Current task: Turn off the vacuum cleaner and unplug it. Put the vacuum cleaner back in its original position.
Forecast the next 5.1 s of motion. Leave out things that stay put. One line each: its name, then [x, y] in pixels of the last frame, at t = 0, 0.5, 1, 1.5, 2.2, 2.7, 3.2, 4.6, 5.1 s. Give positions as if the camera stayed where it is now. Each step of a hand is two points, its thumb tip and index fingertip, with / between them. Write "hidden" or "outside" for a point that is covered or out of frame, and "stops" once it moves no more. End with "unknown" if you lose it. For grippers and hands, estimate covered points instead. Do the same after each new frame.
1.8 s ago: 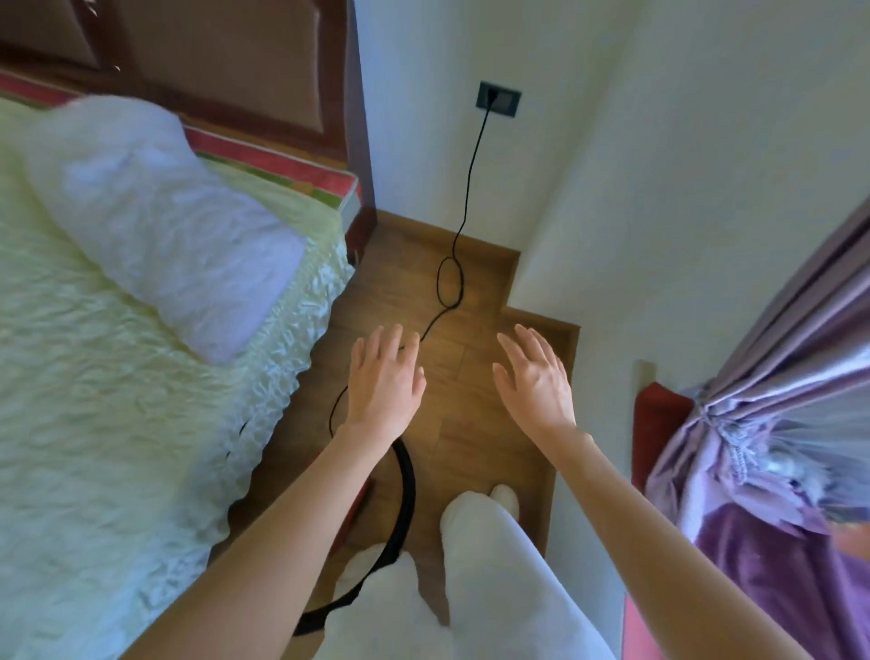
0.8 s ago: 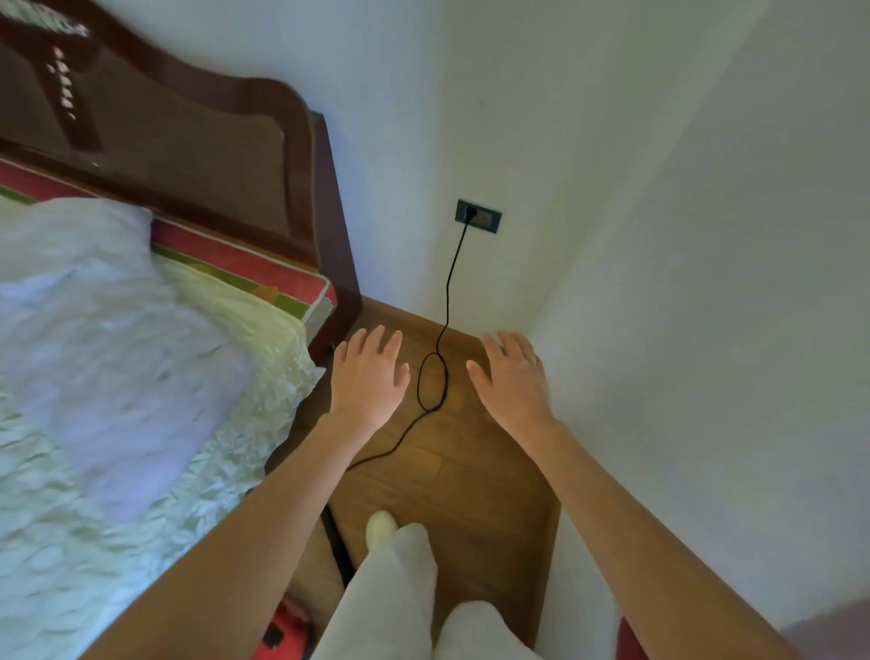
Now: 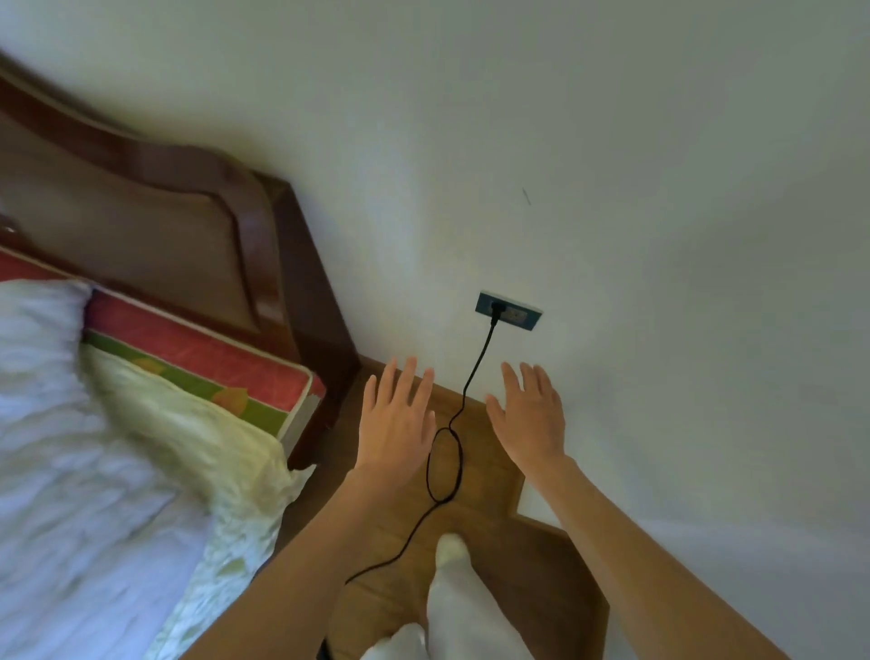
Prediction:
black power plug with cord: [498, 310] [498, 310] [496, 311] [496, 310] [495, 310] [496, 310] [467, 375] outside outside
left hand: [431, 411]/[425, 371] [468, 304]/[461, 265] [478, 287]/[464, 254] [476, 281]/[463, 252] [475, 281]/[462, 253] [475, 282]/[462, 254] [475, 283]/[465, 253] outside outside
right hand: [491, 390]/[508, 360] [487, 341]/[513, 323] [485, 319]/[492, 321] [493, 320]/[490, 322] [497, 319]/[491, 324] [497, 319]/[493, 321] [466, 384]/[454, 394] outside outside

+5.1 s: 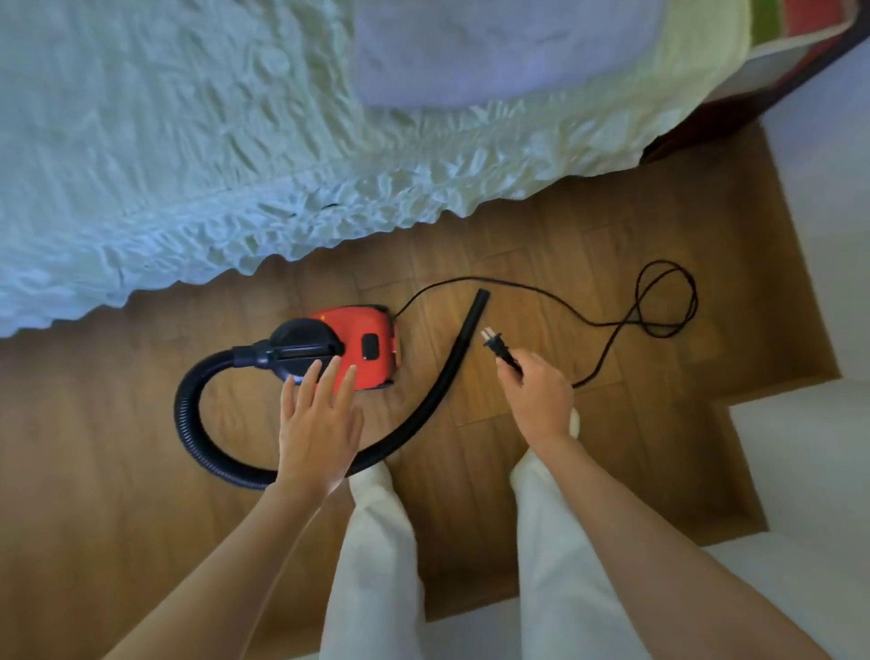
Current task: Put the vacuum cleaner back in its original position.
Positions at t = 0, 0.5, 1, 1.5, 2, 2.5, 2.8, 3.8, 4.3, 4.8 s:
red canister vacuum cleaner: [337, 348] [337, 348] [332, 346] [332, 347] [322, 363] [182, 462] outside outside hidden outside
black power plug with cord: [496, 344] [445, 379] [452, 359] [446, 361] [440, 365] [334, 356] outside hidden hidden hidden
black ribbed vacuum hose: [440, 386] [440, 386] [440, 386] [442, 381] [435, 390] [339, 410] outside hidden hidden hidden
left hand: [355, 407]/[347, 370] [312, 392]/[315, 351] [329, 351]/[330, 334] [332, 349]/[330, 335] [314, 374]/[307, 368] [129, 476]/[127, 483] outside unknown
right hand: [502, 359]/[503, 368] [443, 387]/[445, 400] [445, 365]/[458, 368] [429, 375]/[449, 375] [413, 382]/[423, 383] [288, 401]/[308, 402] outside unknown

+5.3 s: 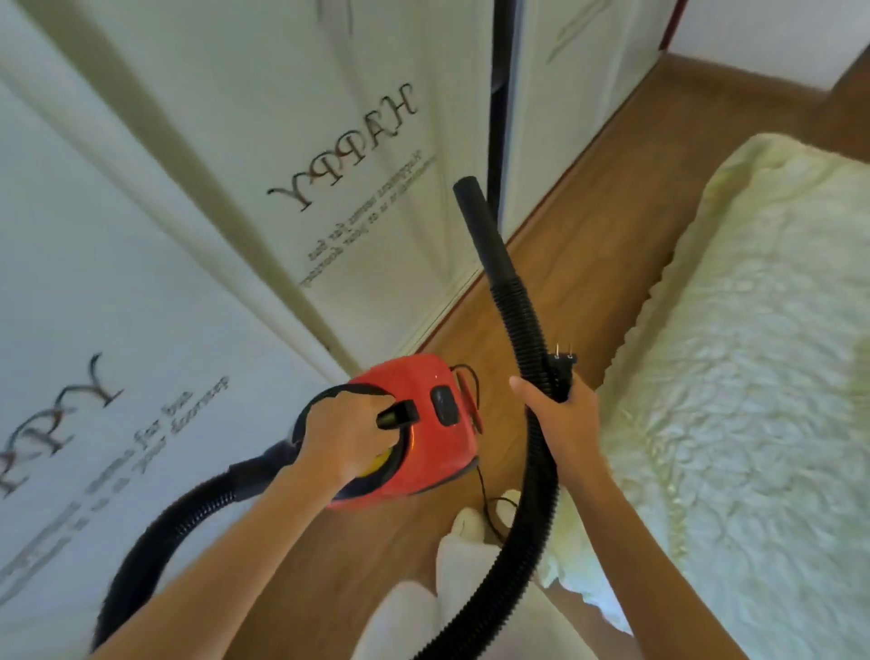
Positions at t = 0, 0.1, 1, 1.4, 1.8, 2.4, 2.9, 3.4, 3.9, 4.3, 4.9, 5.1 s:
red canister vacuum cleaner: [394, 429] [411, 369] [598, 117] [686, 41] outside outside outside outside [737, 9] [722, 46] [702, 75] [701, 76]
black power plug with cord: [561, 367] [587, 316] [741, 72] outside outside outside outside outside outside [736, 29] [709, 66] [705, 76]
black ribbed vacuum hose: [541, 395] [563, 343] [720, 85] outside outside outside outside outside outside [740, 29] [712, 67] [709, 77]
left hand: [388, 412]/[386, 423] [406, 354]/[403, 362] [606, 108]/[601, 108] [693, 29]/[691, 28] outside outside outside outside [737, 6]/[732, 11] [724, 44]/[723, 49] [708, 73]/[706, 76] [706, 73]/[702, 78]
right hand: [512, 381]/[523, 386] [536, 325]/[545, 331] [704, 80]/[712, 82] outside outside outside outside outside outside [741, 31]/[732, 31] [711, 70]/[708, 70] [709, 79]/[707, 80]

